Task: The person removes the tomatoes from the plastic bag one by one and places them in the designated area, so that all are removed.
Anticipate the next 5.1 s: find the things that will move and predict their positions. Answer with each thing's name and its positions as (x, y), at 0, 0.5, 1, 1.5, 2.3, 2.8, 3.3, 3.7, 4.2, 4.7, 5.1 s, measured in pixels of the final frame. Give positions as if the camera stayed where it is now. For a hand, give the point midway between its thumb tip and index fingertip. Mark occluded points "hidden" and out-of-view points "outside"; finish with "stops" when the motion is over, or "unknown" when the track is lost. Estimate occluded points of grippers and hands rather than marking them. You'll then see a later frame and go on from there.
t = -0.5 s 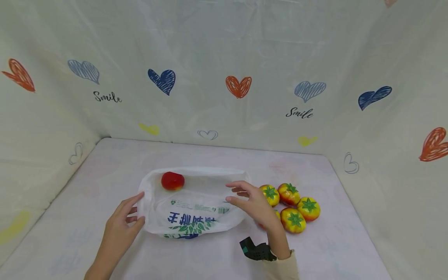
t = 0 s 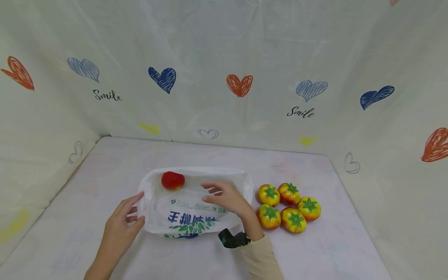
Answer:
red tomato with green stem: (173, 180) (173, 180) (173, 180) (173, 180) (172, 180) (171, 181) (173, 183) (177, 182) (180, 187) (188, 193) (200, 195)
right hand: (199, 193) (190, 188) (183, 180) (179, 179) (175, 176) (171, 183) (172, 186) (175, 181) (178, 185) (186, 193) (198, 196)

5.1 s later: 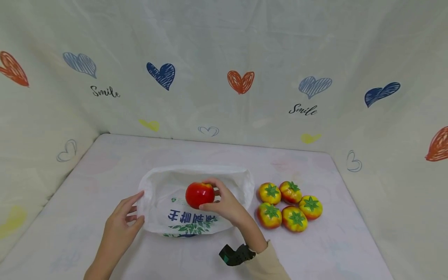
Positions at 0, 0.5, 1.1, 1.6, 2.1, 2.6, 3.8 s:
red tomato with green stem: (199, 195) (215, 200) (239, 209) (258, 218) (276, 227) (284, 232) (279, 230)
right hand: (198, 196) (215, 202) (239, 212) (258, 221) (275, 228) (284, 235) (274, 241)

